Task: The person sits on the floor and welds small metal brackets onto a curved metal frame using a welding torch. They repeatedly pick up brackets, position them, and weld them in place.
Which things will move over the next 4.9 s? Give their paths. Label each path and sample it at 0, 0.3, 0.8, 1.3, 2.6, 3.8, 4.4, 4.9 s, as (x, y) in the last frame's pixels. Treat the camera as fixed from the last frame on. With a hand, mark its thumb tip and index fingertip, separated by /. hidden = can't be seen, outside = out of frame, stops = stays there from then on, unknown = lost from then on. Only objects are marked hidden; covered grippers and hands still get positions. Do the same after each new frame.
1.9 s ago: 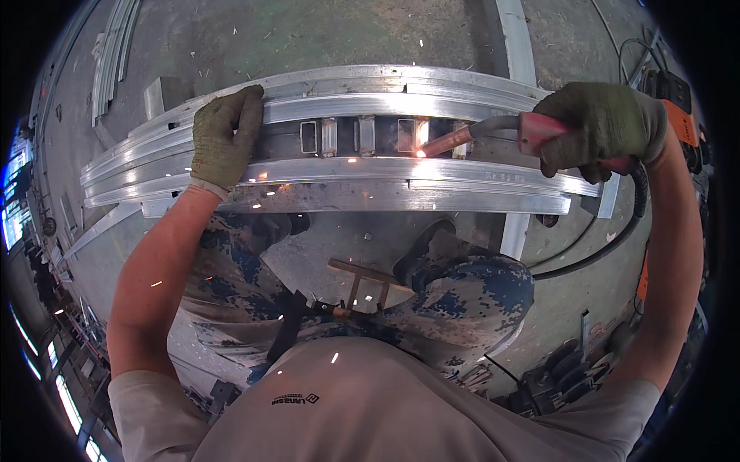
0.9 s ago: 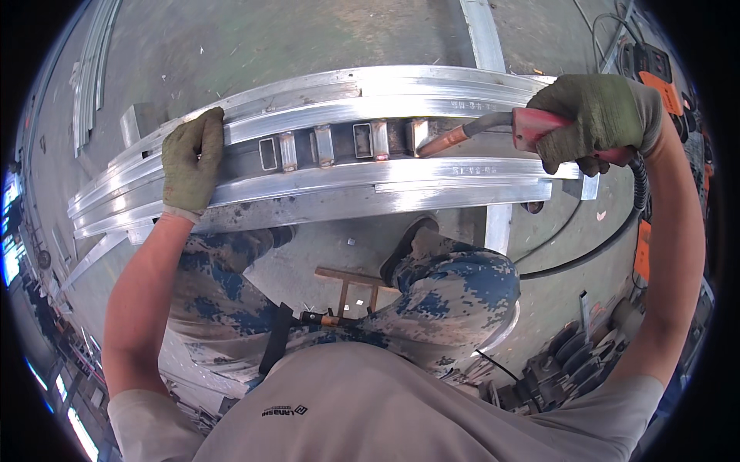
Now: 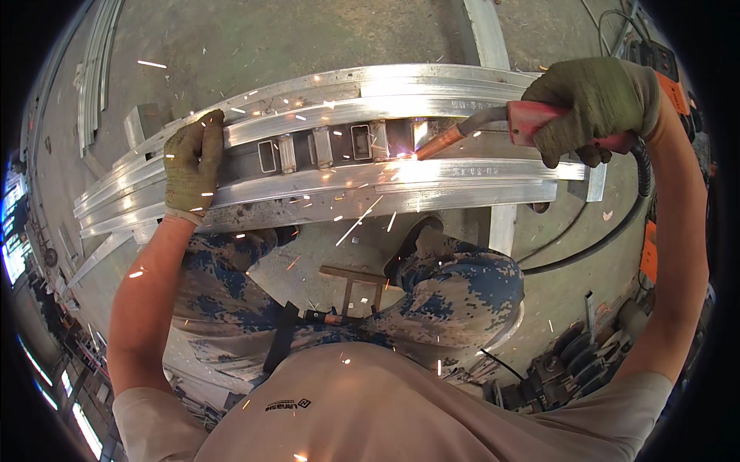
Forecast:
red-handled welding torch: (524, 121) (536, 133) (534, 129) (530, 124) (535, 127) (532, 134) (531, 132) (541, 184)
left hand: (217, 127)/(220, 118) (219, 126)/(221, 115) (220, 122)/(224, 111) (218, 124)/(222, 113) (217, 124)/(222, 117) (224, 123)/(228, 112) (218, 126)/(219, 114) (231, 109)/(230, 102)
right hand: (542, 153)/(535, 133) (542, 157)/(537, 136) (550, 162)/(543, 144) (548, 155)/(541, 139) (551, 152)/(547, 139) (552, 167)/(545, 148) (538, 155)/(536, 133) (541, 212)/(536, 201)

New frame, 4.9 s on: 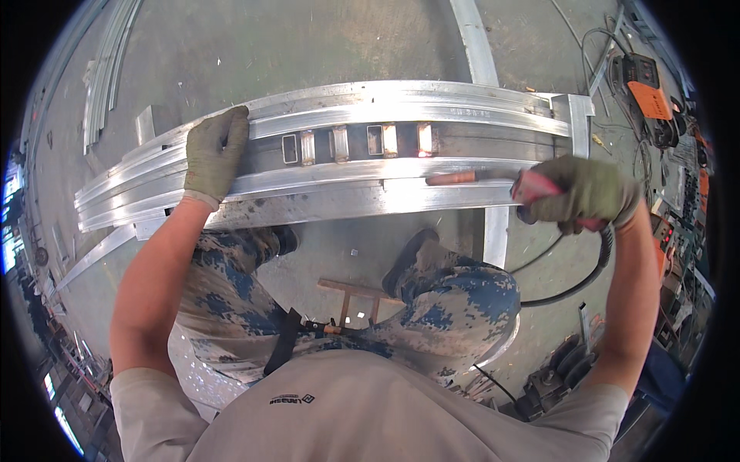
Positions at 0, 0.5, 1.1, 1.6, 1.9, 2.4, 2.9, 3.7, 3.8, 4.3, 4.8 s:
red-handled welding torch: (530, 187) (509, 228) (522, 230) hidden hidden hidden (523, 215) stops
curved twin-rail metal frame: (303, 148) (303, 148) (220, 181) (227, 156) (208, 152) (206, 151) (175, 172) (189, 185) (195, 190) (202, 196) (203, 209)
left hand: (244, 118)/(242, 112) (251, 93)/(248, 87) (232, 122)/(221, 103) (237, 154)/(237, 134) (250, 158)/(246, 142) (249, 166)/(253, 145) (210, 184)/(201, 162) (204, 201)/(199, 165) (206, 204)/(203, 168) (201, 204)/(199, 171) (193, 214)/(198, 168)
right hand: (532, 214)/(526, 205) (499, 256)/(504, 236) (517, 233)/(513, 230) (501, 157)/(506, 135) (280, 134)/(293, 82) (247, 127)/(257, 107) (218, 121)/(219, 105) (207, 139)/(209, 120) (206, 141)/(212, 123) (422, 191)/(441, 136) (447, 211)/(456, 168)

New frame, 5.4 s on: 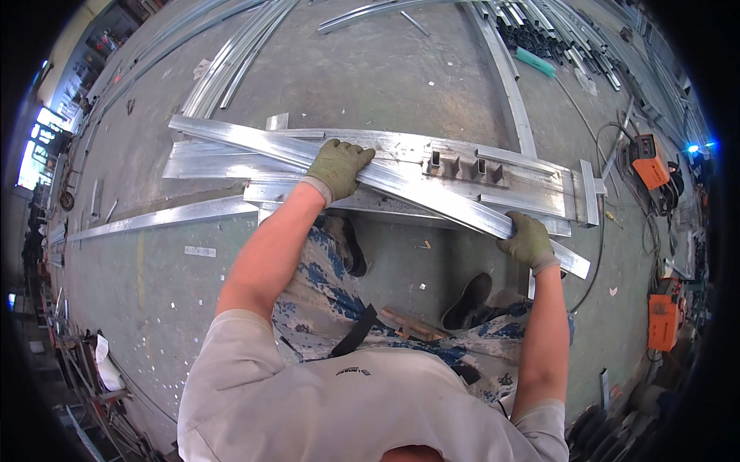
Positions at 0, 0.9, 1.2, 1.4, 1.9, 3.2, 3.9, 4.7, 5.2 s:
curved twin-rail metal frame: (387, 182) (373, 169) (375, 163) (381, 163) (378, 156) (379, 148) (382, 136) (384, 126) (386, 123)
small wooden stool: (412, 326) (412, 326) (412, 326) (412, 326) (412, 326) hidden hidden hidden (388, 345)
left hand: (351, 184)/(371, 154) (364, 163)/(387, 138) (368, 152)/(390, 128) (369, 142)/(387, 118) (367, 134)/(372, 103) (379, 156)/(365, 139) (391, 175)/(368, 150) (409, 320)/(408, 321) (405, 350)/(402, 354)
right hand: (500, 243)/(508, 217) (492, 259)/(504, 219) (488, 260)/(503, 218) (488, 260)/(502, 218) (482, 250)/(490, 223) (404, 209)/(408, 213) (450, 202)/(447, 203) (439, 230)/(426, 232) (418, 252)/(410, 247)

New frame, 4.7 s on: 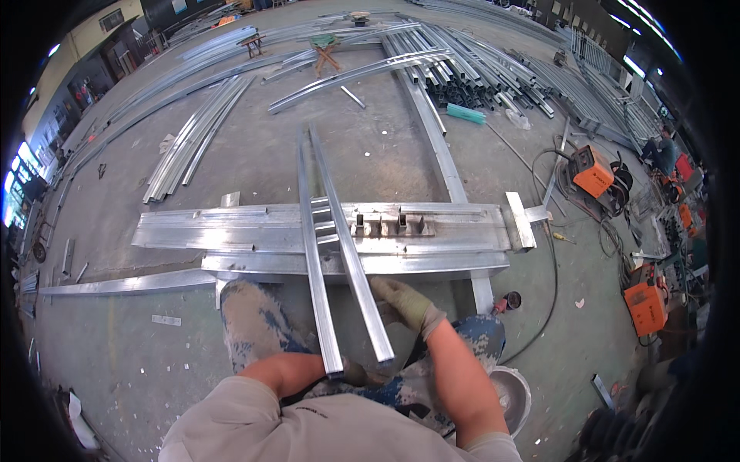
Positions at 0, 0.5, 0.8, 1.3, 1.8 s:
curved twin-rail metal frame: (318, 196) (319, 194) (323, 204) (311, 220) (319, 196)
left hand: (371, 377)/(370, 379) (372, 407)/(371, 411) (350, 419)/(349, 419) (308, 285)/(314, 285) (327, 346)/(311, 325)
right hand: (373, 282)/(365, 287) (353, 300)/(350, 300) (358, 304)/(356, 299) (346, 307)/(347, 304) (339, 357)/(355, 332)

